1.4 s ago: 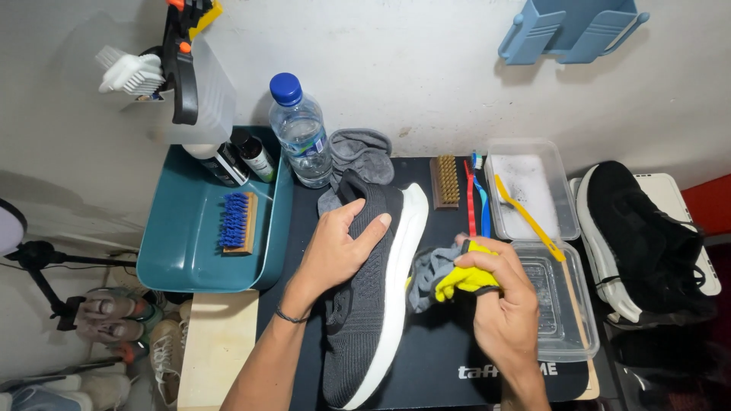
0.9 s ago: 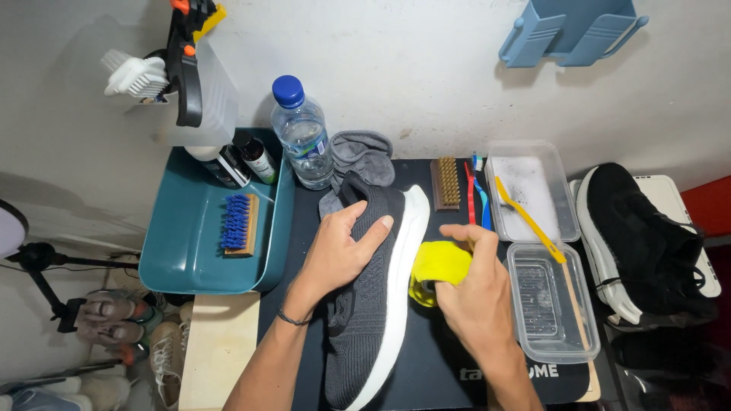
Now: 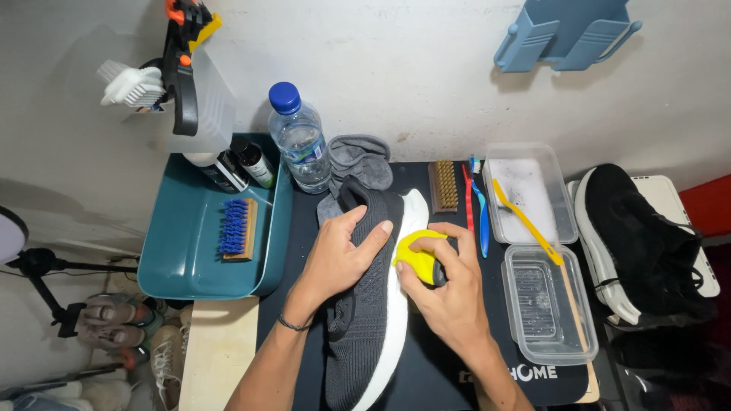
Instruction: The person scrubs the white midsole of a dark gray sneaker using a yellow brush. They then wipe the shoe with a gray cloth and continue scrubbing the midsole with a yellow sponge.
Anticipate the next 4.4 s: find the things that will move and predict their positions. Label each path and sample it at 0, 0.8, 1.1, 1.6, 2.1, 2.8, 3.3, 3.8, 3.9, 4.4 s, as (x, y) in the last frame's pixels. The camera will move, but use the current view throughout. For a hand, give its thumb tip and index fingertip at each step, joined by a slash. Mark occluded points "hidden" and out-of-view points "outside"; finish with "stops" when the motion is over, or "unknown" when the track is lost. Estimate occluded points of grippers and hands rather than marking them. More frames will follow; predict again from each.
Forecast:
yellow and gray cleaning cloth: (423, 257) (424, 243) (426, 246) (428, 250) (426, 256) (416, 280) (410, 314) (413, 325) (421, 295) (426, 234)
left hand: (390, 224)/(352, 241) (381, 223)/(373, 240) (384, 226)/(374, 240) (389, 228)/(376, 242) (391, 225)/(375, 247) (386, 222)/(349, 239) (386, 222)/(347, 239) (384, 221)/(347, 238) (384, 221)/(349, 238) (375, 225)/(373, 242)
right hand: (403, 267)/(413, 252) (411, 232)/(425, 222) (418, 232)/(426, 228) (420, 234)/(427, 229) (417, 252)/(417, 248) (410, 264)/(411, 266) (396, 311)/(400, 313) (396, 314)/(396, 316) (410, 287)/(411, 282) (428, 216)/(430, 215)

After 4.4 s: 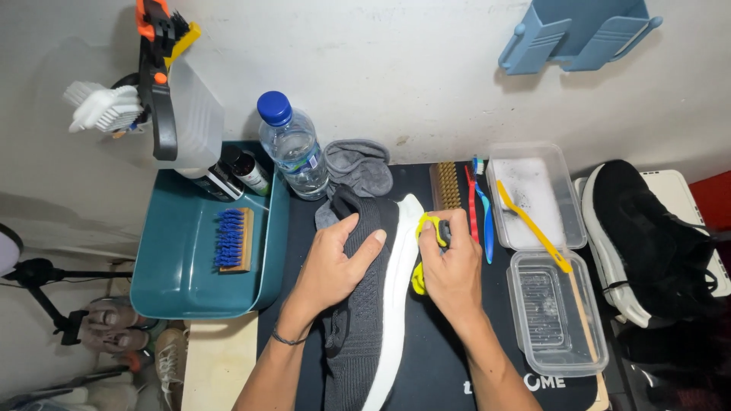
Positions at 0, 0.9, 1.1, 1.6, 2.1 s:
dark gray knit sneaker with white midsole: (365, 305) (365, 309) (366, 311) (364, 315) (341, 311)
yellow and gray cleaning cloth: (428, 243) (409, 275) (411, 275) (436, 264) (450, 223)
left hand: (374, 236)/(372, 253) (382, 234)/(344, 253) (384, 235)/(343, 253) (378, 242)/(372, 257) (349, 255)/(358, 243)
right hand: (430, 225)/(431, 223) (396, 277)/(398, 263) (401, 271)/(402, 261) (448, 244)/(449, 239) (466, 192)/(471, 176)

